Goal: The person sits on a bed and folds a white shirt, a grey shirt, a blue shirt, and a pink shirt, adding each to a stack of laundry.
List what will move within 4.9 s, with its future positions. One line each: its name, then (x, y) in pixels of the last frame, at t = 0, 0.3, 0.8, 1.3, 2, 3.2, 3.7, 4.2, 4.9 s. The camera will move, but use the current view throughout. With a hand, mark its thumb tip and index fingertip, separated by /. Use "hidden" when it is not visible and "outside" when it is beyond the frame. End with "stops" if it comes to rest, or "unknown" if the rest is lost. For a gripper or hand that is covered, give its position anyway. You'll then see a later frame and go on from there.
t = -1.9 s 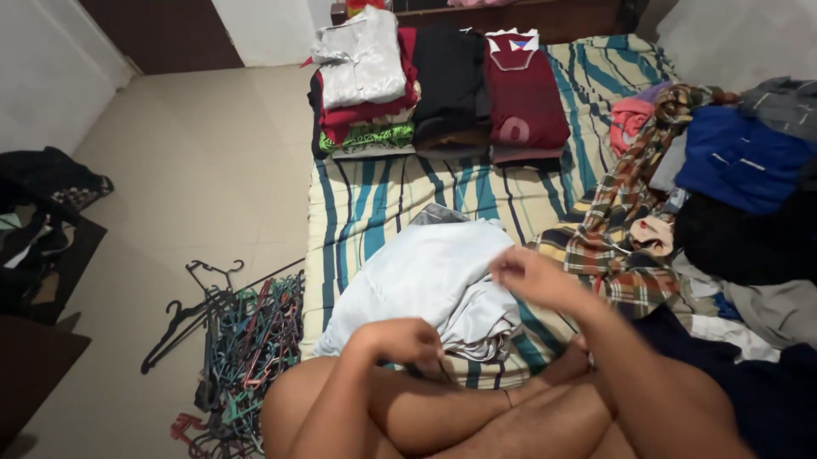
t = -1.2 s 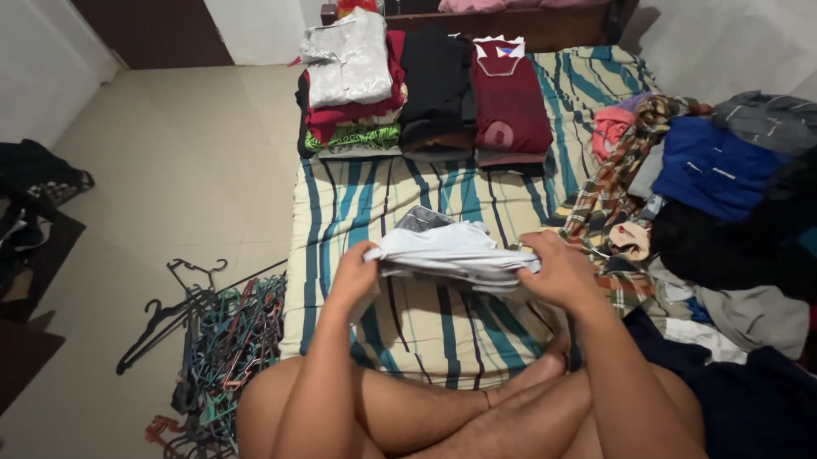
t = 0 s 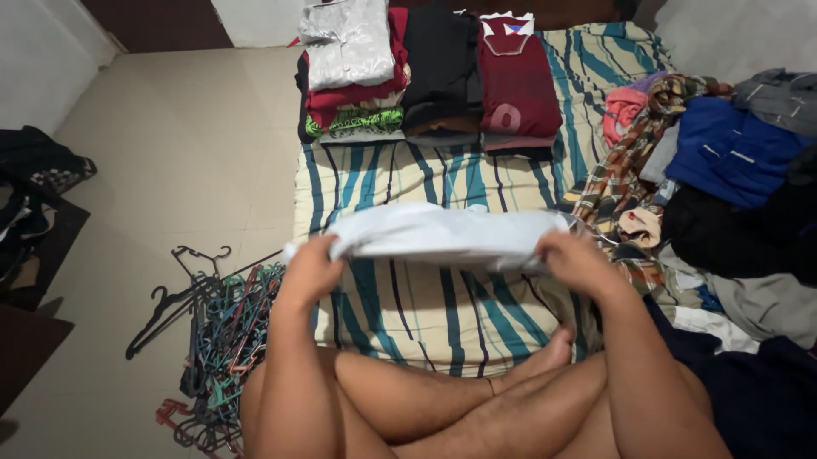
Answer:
white shirt with grey buttoned front: (440, 235) (451, 256) (457, 250) (446, 259) (468, 269) (436, 249) (439, 246) (445, 269) (440, 265)
left hand: (340, 259)/(336, 237) (357, 294)/(359, 288) (363, 291)/(373, 280) (366, 271)/(374, 254) (261, 240)/(267, 227) (276, 305)/(282, 287) (281, 329)/(287, 307) (336, 189)/(326, 189) (297, 164)/(291, 172)
right hand: (562, 242)/(549, 240) (521, 249)/(515, 240) (470, 231)/(455, 216) (531, 288)/(532, 287) (662, 257)/(662, 244) (610, 287)/(606, 273) (620, 326)/(603, 306) (558, 197)/(567, 190) (579, 163)/(577, 163)

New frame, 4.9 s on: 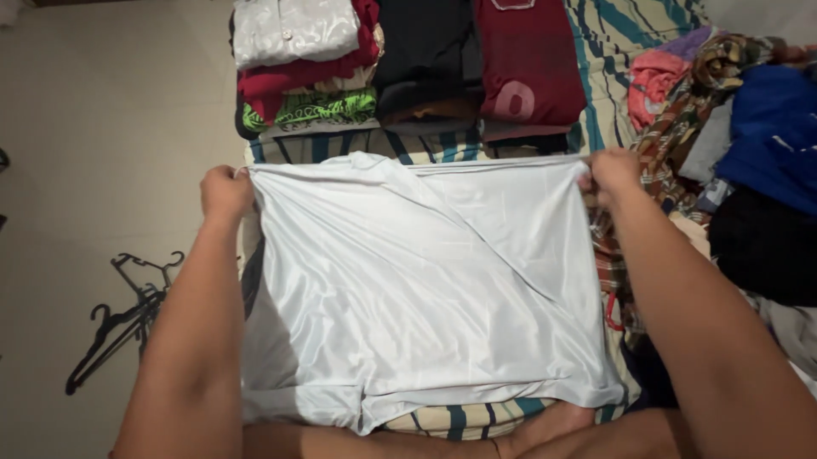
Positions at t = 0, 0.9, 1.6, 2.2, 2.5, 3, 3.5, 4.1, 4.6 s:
white shirt with grey buttoned front: (424, 287) (424, 288) (420, 280) (416, 302) (418, 332) (418, 251) (415, 259) (405, 290) (436, 280)
left hand: (245, 169)/(239, 179) (285, 187)/(290, 181) (320, 420)/(315, 385) (212, 413)/(228, 381) outside/(208, 449) (255, 232)/(250, 208) (247, 335)/(291, 300) (184, 381)/(216, 340) (273, 282)/(295, 303)
right hand: (589, 159)/(586, 158) (554, 161)/(557, 165) (570, 366)/(562, 352) (614, 362)/(604, 338) (651, 400)/(622, 379) (588, 233)/(586, 226) (565, 302)/(541, 278) (585, 338)/(571, 312) (342, 252)/(351, 228)

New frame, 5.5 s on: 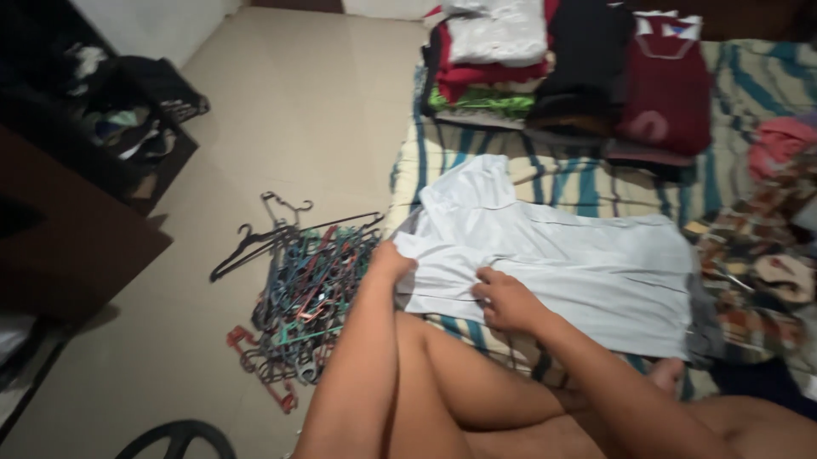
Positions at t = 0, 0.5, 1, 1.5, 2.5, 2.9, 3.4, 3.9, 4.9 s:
white shirt with grey buttoned front: (543, 268) (545, 275) (551, 276) (524, 297) (520, 297) (514, 291) (501, 286) (452, 269) (514, 281)
left hand: (413, 259)/(396, 247) (465, 193)/(458, 173) (470, 193)/(473, 179) (417, 318)/(433, 295) (473, 272)/(463, 223) (492, 244)/(489, 237) (399, 204)/(404, 207) (403, 243)/(393, 233) (456, 251)/(447, 244)
right hand: (490, 309)/(475, 293) (647, 239)/(644, 221) (666, 232)/(667, 225) (669, 345)/(652, 321) (593, 327)/(617, 330) (636, 311)/(631, 323) (561, 275)/(570, 273) (497, 279)/(519, 266) (590, 270)/(608, 262)

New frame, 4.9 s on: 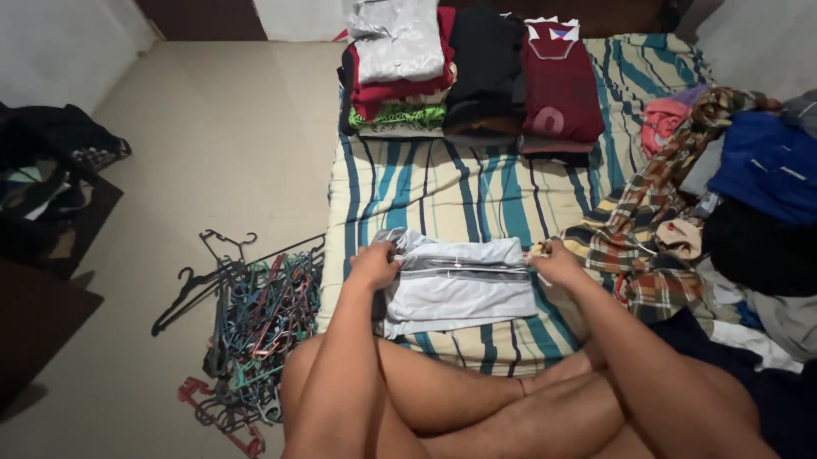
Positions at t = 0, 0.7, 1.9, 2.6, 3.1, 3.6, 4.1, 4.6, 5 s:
white shirt with grey buttoned front: (460, 280) (450, 286) (449, 243) (483, 261) (475, 18) (472, 143) (539, 134) (546, 58) (540, 67)
left hand: (401, 261)/(391, 256) (406, 260)/(403, 246) (403, 251)/(422, 261) (426, 71)/(453, 77) (436, 115)/(454, 115) (426, 197)/(454, 187) (498, 90)/(529, 75) (497, 150)/(515, 145) (581, 186)/(604, 184)
right hand: (529, 257)/(544, 247) (499, 266)/(498, 248) (481, 237)/(472, 217) (507, 328)/(491, 275) (484, 70)/(477, 61) (507, 189)/(484, 166) (576, 176)/(557, 142) (542, 127)/(534, 91) (630, 195)/(637, 166)

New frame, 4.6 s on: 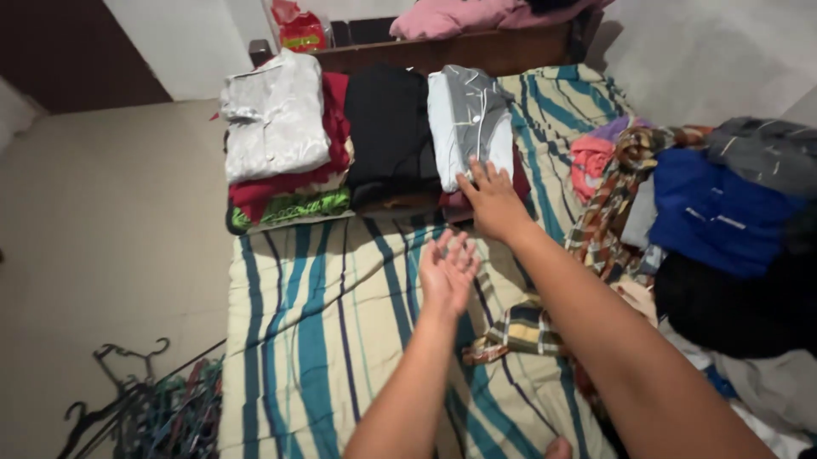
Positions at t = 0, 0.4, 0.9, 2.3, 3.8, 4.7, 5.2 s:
grey patterned pajama pants: (766, 153) (766, 153) (766, 153) (670, 253) (444, 400) (441, 391) (448, 371)
left hand: (432, 242)/(451, 231) (532, 286)/(557, 276) (683, 332)/(707, 330) (426, 339)/(439, 330) outside (422, 424)/(399, 400) (416, 406)/(384, 400)
right hand: (477, 211)/(460, 174) (589, 299)/(589, 263) outside (554, 368)/(550, 349) (532, 436)/(538, 428) (509, 369)/(518, 337) (426, 437)/(430, 397)

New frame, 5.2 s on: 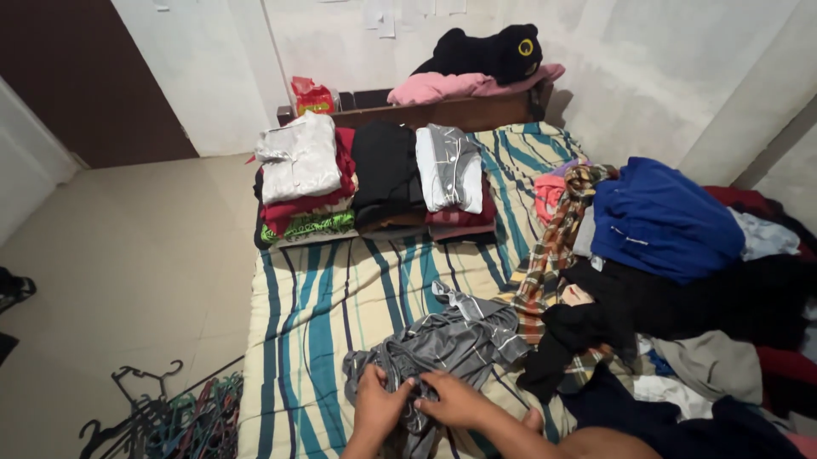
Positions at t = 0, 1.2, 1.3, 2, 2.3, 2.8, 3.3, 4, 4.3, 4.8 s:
grey patterned pajama pants: (437, 354) (435, 370) (436, 365) (412, 387) (409, 388) (408, 383) (421, 373) (425, 375) (352, 369) (369, 380)
left hand: (409, 380)/(382, 377) (390, 388)/(388, 383) (385, 367)/(394, 378) (340, 370)/(349, 373) (332, 373)/(340, 377) (336, 371)/(343, 375) (230, 373)/(226, 383) (255, 369)/(257, 375) (228, 369)/(262, 376) (279, 373)/(272, 375)
right hand: (418, 406)/(421, 376) (417, 391)/(421, 381) (402, 406)/(402, 400) (483, 349)/(476, 340) (473, 319)/(468, 315) (479, 309)/(481, 301) (589, 310)/(589, 303) (548, 263)/(555, 251) (369, 353)/(362, 309) (443, 360)/(450, 359)

